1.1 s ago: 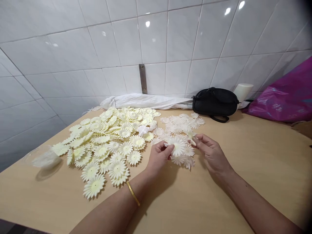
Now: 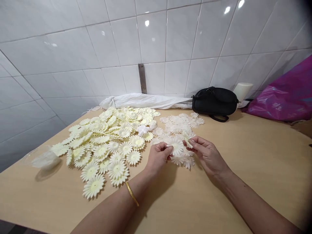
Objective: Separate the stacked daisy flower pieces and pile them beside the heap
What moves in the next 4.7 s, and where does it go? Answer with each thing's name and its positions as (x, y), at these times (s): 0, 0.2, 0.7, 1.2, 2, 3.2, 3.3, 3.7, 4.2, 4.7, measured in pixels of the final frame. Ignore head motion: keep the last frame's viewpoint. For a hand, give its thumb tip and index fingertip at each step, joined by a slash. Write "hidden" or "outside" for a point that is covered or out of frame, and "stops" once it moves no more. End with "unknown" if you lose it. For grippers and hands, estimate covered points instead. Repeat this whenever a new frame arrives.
cream daisy stack: (188, 142) (190, 144) (193, 143) (199, 146) (201, 197) stops
thin white daisy stack: (176, 146) (175, 149) (172, 147) (174, 151) (175, 152) (176, 154) (176, 153) (170, 149) (178, 152) (178, 152)
left hand: (174, 147)/(171, 154) (174, 145)/(169, 154) (175, 150)/(169, 146) (178, 151)/(173, 149) (179, 151)/(174, 151) (178, 146)/(169, 155) (174, 144)/(170, 153) (172, 143)/(167, 148) (180, 150)/(173, 152) (183, 152)/(176, 152)
right hand: (190, 141)/(190, 146) (190, 141)/(190, 146) (191, 145)/(192, 137) (199, 139)/(196, 136) (178, 152)/(181, 159) (178, 153)/(183, 158) (180, 150)/(184, 157) (189, 141)/(189, 143) (185, 148)/(183, 152) (185, 149)/(184, 153)

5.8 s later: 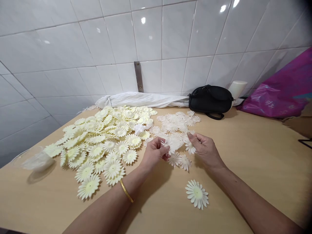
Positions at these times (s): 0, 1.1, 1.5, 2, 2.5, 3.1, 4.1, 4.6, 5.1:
cream daisy stack: (197, 194) (173, 158) (167, 148) (162, 144) (169, 144) (173, 145) (183, 141) (182, 140) (180, 141)
left hand: (172, 147)/(168, 144) (196, 189)/(198, 189) (166, 138)/(169, 143) (167, 144)/(168, 141) (174, 144)/(172, 151) (176, 145)/(173, 153) (41, 155)/(29, 152) unknown
right hand: (189, 135)/(195, 146) (168, 146)/(165, 136) (172, 133)/(171, 125) (178, 141)/(173, 139) (177, 139)/(172, 145) (174, 143)/(174, 140) (180, 137)/(183, 136) (180, 138)/(182, 137) (179, 137)/(180, 138)

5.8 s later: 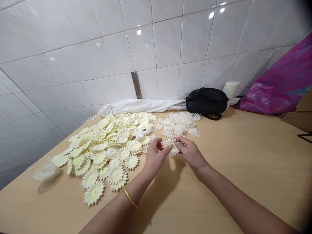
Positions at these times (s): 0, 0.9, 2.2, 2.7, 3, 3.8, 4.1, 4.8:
cream daisy stack: (172, 146) (168, 152) (172, 147) (172, 146) (174, 143) (171, 150) (174, 145) (179, 148)
left hand: (171, 146)/(168, 144) (173, 152)/(167, 157) (169, 148)/(166, 153) unknown
right hand: (173, 143)/(171, 142) (170, 146)/(169, 150) (174, 146)/(175, 147) (173, 147)/(175, 150) (176, 143)/(179, 146) (171, 148)/(173, 151) (174, 144)/(176, 148) (174, 143)/(178, 148)

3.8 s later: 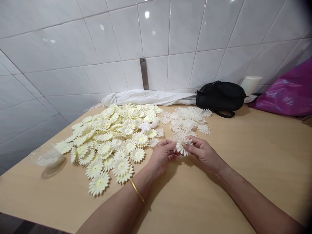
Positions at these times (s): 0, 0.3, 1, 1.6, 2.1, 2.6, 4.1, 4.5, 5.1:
cream daisy stack: (183, 146) (186, 141) (192, 145) (189, 148) (191, 141) (189, 142) (182, 146) (178, 148) (185, 147)
left hand: (177, 142)/(175, 145) (178, 143)/(174, 146) (177, 142)/(177, 145) (182, 145)/(173, 152) unknown
right hand: (184, 144)/(184, 147) (187, 141)/(188, 145) (187, 139)/(190, 144) (181, 151)/(179, 150) (193, 133)/(193, 130) (186, 141)/(188, 136) (200, 129)/(203, 141) (190, 137)/(188, 138) (182, 145)/(189, 150)

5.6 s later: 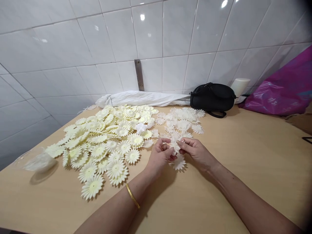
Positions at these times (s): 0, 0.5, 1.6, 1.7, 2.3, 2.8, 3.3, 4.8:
pale yellow daisy stack: hidden hidden hidden hidden hidden (163, 147) (168, 141) (173, 137)
left hand: (177, 149)/(173, 143) (175, 148)/(172, 145) (165, 141)/(166, 140) (168, 144)/(169, 144) (183, 157)/(185, 156) (163, 143)/(163, 138) (166, 142)/(166, 143) unknown
right hand: (177, 144)/(181, 151) (179, 143)/(180, 148) (164, 157)/(159, 143) (167, 141)/(165, 132) (147, 140)/(144, 138) (167, 145)/(164, 143) (169, 141)/(168, 142) (176, 135)/(180, 143)

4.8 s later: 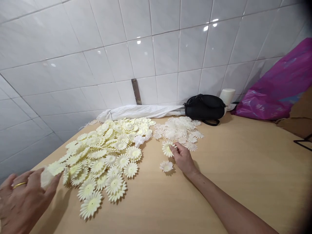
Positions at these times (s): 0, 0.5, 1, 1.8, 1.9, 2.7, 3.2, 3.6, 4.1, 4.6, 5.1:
right hand: (171, 146)/(175, 153) (171, 145)/(174, 152) (172, 142)/(172, 150) (168, 144)/(169, 153) (168, 145)/(169, 154) (166, 147)/(170, 156) (166, 148)/(168, 153) (166, 149)/(165, 152) (169, 143)/(169, 155) (168, 145)/(170, 150) (169, 147)/(170, 149)

